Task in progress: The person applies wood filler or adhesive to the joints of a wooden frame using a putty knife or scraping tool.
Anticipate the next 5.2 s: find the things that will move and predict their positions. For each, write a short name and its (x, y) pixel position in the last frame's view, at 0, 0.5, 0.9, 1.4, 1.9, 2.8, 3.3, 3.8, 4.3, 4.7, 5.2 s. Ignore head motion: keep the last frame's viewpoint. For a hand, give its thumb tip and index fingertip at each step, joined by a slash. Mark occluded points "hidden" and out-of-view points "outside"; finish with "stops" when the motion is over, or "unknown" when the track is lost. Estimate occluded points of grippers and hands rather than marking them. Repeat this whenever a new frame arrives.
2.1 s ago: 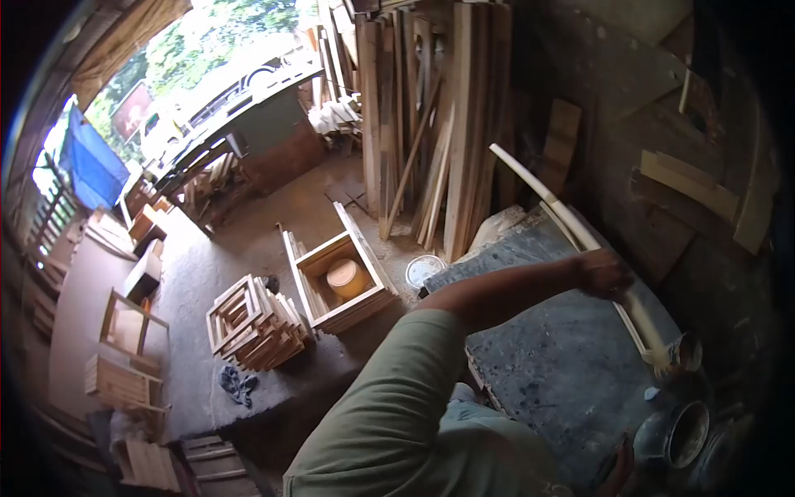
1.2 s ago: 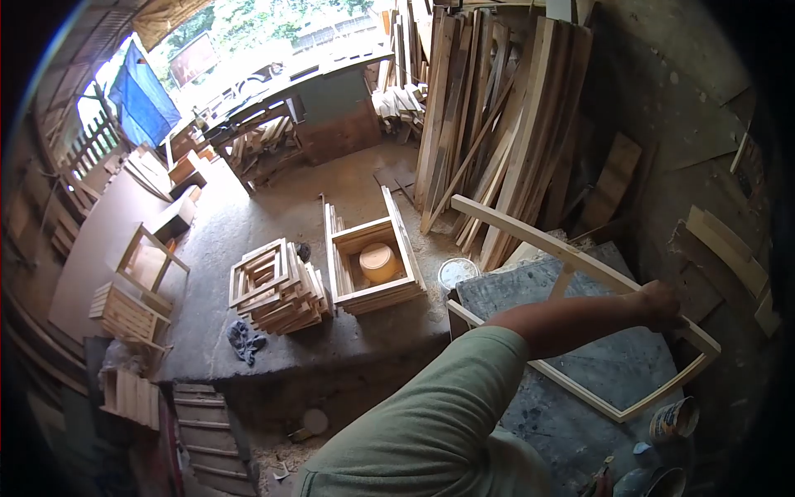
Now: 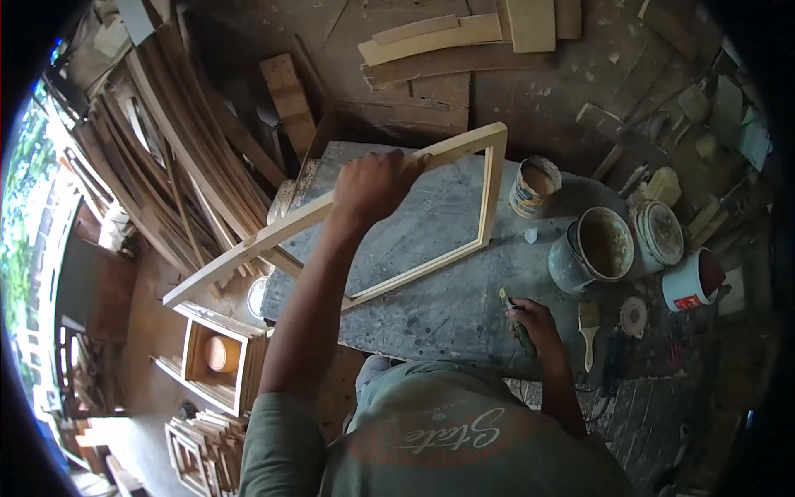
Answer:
long wooden frame with crossbar: (360, 230) (370, 235) (354, 220) (360, 230) (364, 231) (339, 220) (325, 212) (302, 259) (288, 301) stops
green-handled putty knife: (517, 323) (518, 320) (523, 320) (527, 314) (525, 320) (522, 321) (521, 318) (473, 258) (189, 324) (193, 335) (198, 328)
left hand: (427, 160)/(397, 172) (401, 149)/(389, 149) (420, 264)/(410, 240) (384, 282)/(382, 274) (388, 284)/(376, 272) (359, 248)/(351, 238) (351, 227)/(342, 218) (315, 206)/(313, 202) (339, 235)/(330, 213) (340, 238)/(331, 216) (339, 244)/(332, 223)
right hand: (513, 312)/(510, 302) (516, 311)/(513, 301) (520, 307)/(516, 297) (522, 301)/(518, 292) (520, 307)/(517, 296) (517, 310)/(514, 299) (519, 306)/(513, 296) (466, 248)/(459, 228) (199, 326)/(189, 325) (198, 337)/(195, 336) (203, 327)/(196, 328)

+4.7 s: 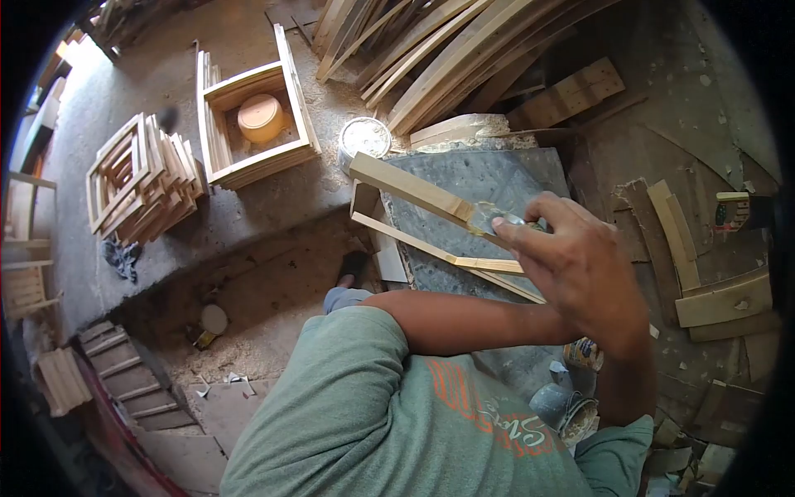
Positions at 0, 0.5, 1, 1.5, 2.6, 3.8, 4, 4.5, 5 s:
long wooden frame with crossbar: (491, 248) (490, 247) (489, 250) (478, 286) (544, 231) (576, 253) (576, 252) (562, 244) (563, 245)
green-handled putty knife: (509, 225) (525, 231) (529, 227) (473, 236) (632, 366) (540, 371) (533, 368) (533, 367) (556, 249)
left hand: (615, 325)/(628, 311) (612, 326)/(623, 313) (608, 329)/(618, 316) (583, 341)/(582, 329) (597, 227)/(606, 198) (646, 206)/(604, 210) (645, 207)/(603, 208) (633, 213)/(598, 200) (640, 225)/(598, 209)
right hand: (527, 247)/(509, 227) (547, 255)/(528, 231) (554, 255)/(531, 229) (497, 246)/(471, 234) (627, 385)/(630, 362) (534, 375)/(537, 362) (527, 373)/(530, 360) (528, 372)/(532, 359) (546, 255)/(563, 241)

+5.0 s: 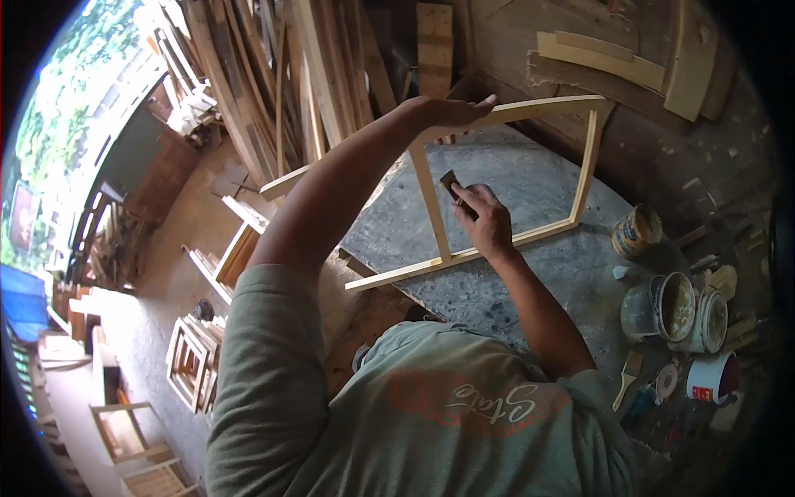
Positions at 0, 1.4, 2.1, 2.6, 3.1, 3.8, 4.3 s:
long wooden frame with crossbar: (466, 186) (464, 181) (477, 193) (475, 188) (346, 206) (251, 304) (192, 327)
green-handled putty knife: (460, 196) (465, 222) (535, 234) (572, 306) (589, 291) (512, 308) (182, 319)
left hand: (498, 101)/(477, 127) (484, 90)/(469, 112) (493, 149)/(477, 115) (486, 143)/(459, 122) (155, 240)/(151, 249) (164, 349)/(145, 341) (138, 316)/(133, 305)
right hand: (457, 208)/(457, 186) (461, 234)/(461, 218) (527, 246)/(535, 228) (563, 311)/(572, 297) (594, 280)/(590, 271) (462, 302)/(468, 251) (190, 316)/(153, 304)

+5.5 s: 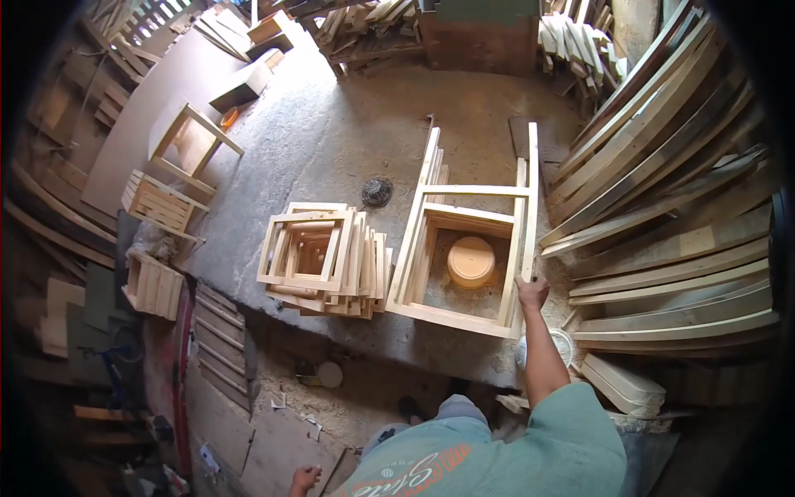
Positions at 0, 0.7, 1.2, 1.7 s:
green-handled putty knife: (535, 271) (524, 270) (510, 291) (403, 400)
left hand: (317, 466)/(319, 472) (314, 470)/(317, 475) (319, 486)/(325, 491) outside
right hand: (518, 277)/(529, 269) (514, 274)/(527, 264) (504, 298)/(512, 295) (404, 408)/(408, 405)

